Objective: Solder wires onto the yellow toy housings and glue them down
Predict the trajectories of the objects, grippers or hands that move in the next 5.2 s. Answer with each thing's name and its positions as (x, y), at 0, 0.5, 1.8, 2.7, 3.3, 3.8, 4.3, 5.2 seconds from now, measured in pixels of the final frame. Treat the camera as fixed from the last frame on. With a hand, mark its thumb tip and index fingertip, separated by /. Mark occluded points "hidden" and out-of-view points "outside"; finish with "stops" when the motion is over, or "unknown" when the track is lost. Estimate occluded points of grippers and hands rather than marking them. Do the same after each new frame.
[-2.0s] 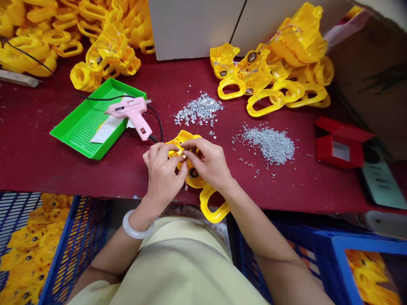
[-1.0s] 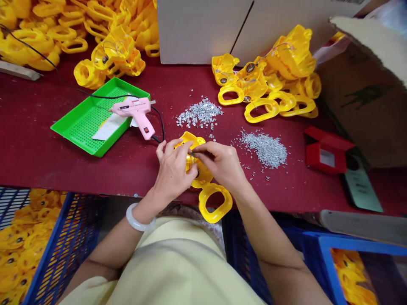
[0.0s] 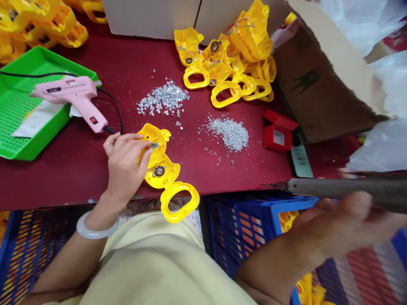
gray electric screwdriver: (350, 190) (338, 120) (288, 202) (266, 180) (228, 126) (190, 124) (182, 120) (208, 118)
left hand: (151, 151)/(154, 147) (150, 154)/(154, 149) (181, 178)/(180, 183) (159, 161)/(156, 144) (151, 153)/(150, 151) (144, 150)/(151, 152) (148, 149)/(150, 153) (144, 149)/(148, 151)
right hand: (344, 178)/(341, 163) (284, 114)/(285, 105) unknown

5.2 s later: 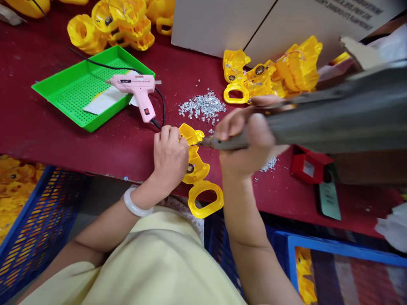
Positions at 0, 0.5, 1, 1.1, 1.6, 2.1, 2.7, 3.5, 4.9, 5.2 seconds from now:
yellow toy housing with ring handle: (196, 169) (197, 165) (198, 159) (198, 159) (195, 160) (193, 159) (194, 157) (194, 155) (195, 158) (195, 158)
gray electric screwdriver: (312, 123) (335, 211) (335, 201) stops
left hand: (182, 144)/(184, 146) (167, 152)/(169, 153) (181, 162)/(179, 165) (180, 162)/(179, 163) (177, 163)/(179, 164) (182, 161)/(183, 164) (178, 163)/(180, 164) (186, 167)/(186, 167) (183, 170)/(183, 173) (183, 169)/(181, 173)
right hand: (249, 113)/(258, 105) (333, 192)/(354, 199) (296, 202)/(264, 179) (233, 189)/(229, 178) (205, 179)/(202, 174) (221, 172)/(219, 168) (202, 176)/(201, 178) (191, 167)/(193, 171) (212, 160)/(213, 163) (211, 159)/(215, 156)

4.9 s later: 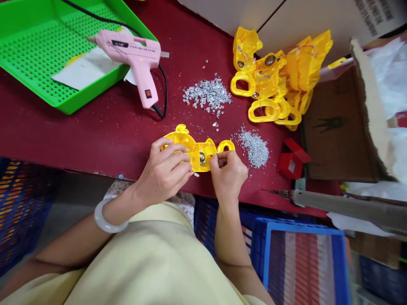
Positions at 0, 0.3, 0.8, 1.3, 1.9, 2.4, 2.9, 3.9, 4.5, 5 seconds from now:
yellow toy housing with ring handle: (200, 155) (201, 155) (202, 156) (203, 155) (203, 155) (202, 154) (204, 155) (211, 137) (141, 153) (144, 152)
left hand: (190, 169)/(189, 172) (190, 169)/(187, 173) (191, 168)/(190, 171) (190, 168)/(189, 173) (189, 169)/(191, 173) (188, 170)/(191, 174) (175, 167)/(179, 167) (193, 198)/(175, 172) (176, 161)/(171, 164) (182, 163)/(186, 157)
right hand: (215, 157)/(216, 160) (217, 157)/(220, 153) (222, 164)/(217, 160) (222, 168)/(215, 159) (213, 175)/(202, 166) (210, 175)/(201, 168) (213, 175)/(205, 168) (210, 176)/(205, 162) (183, 164)/(175, 151) (194, 162)/(191, 160)

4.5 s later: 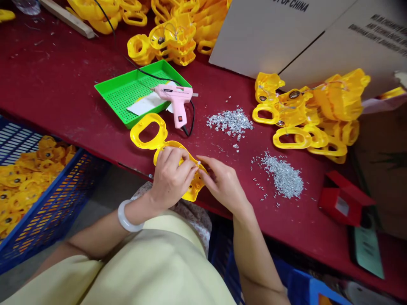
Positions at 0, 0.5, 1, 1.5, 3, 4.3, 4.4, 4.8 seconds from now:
yellow toy housing with ring handle: (170, 157) (173, 155) (169, 151) (141, 163) (101, 141) (101, 141) (100, 140) (123, 146)
pink hot glue gun: (176, 97) (176, 97) (176, 97) (175, 99) (182, 139) (185, 131) (186, 126) (170, 99)
left hand: (196, 165)/(192, 169) (201, 168)/(205, 163) (201, 162)/(201, 165) (171, 161)/(175, 165) (128, 120)/(130, 126) (126, 121)/(130, 125) (128, 122)/(131, 125) (151, 136)/(156, 138)
right hand: (202, 172)/(196, 160) (211, 169)/(209, 166) (211, 165)/(210, 162) (178, 116)/(185, 117) (170, 150)/(176, 158) (176, 144)/(178, 151) (173, 138)/(176, 141) (163, 102)/(167, 113)

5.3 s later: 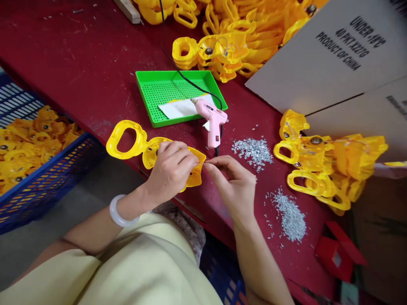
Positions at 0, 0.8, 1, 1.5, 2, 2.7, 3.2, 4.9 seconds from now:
yellow toy housing with ring handle: (156, 153) (159, 154) (159, 155) (158, 154) (158, 153) (159, 151) (158, 148) (165, 157)
left hand: (197, 163)/(196, 166) (196, 165)/(192, 170) (195, 164)/(192, 170) (196, 164)/(192, 170) (195, 169)/(197, 169) (195, 178)/(201, 169) (191, 153)/(191, 155) (162, 176)/(159, 147)
right hand: (207, 166)/(207, 165) (205, 173)/(204, 177) (206, 173)/(205, 177) (205, 172)/(204, 176) (205, 170)/(208, 166) (204, 168)/(199, 161) (204, 165)/(200, 161) unknown

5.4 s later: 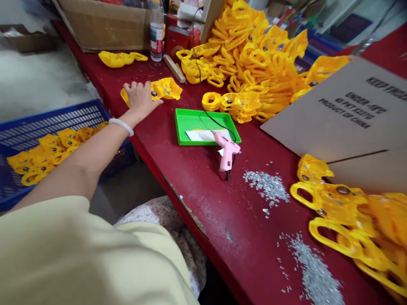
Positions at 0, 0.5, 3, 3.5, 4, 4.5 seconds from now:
green perforated plastic tray: (205, 127) (207, 126) (199, 134) stops
yellow toy housing with ring handle: hidden hidden outside (241, 202) (234, 218) (238, 216)
left hand: (166, 97)/(148, 88) (189, 109)/(185, 108) (171, 136)/(174, 123) (206, 196)/(233, 199) (220, 207)/(226, 212) (223, 203)/(229, 207)

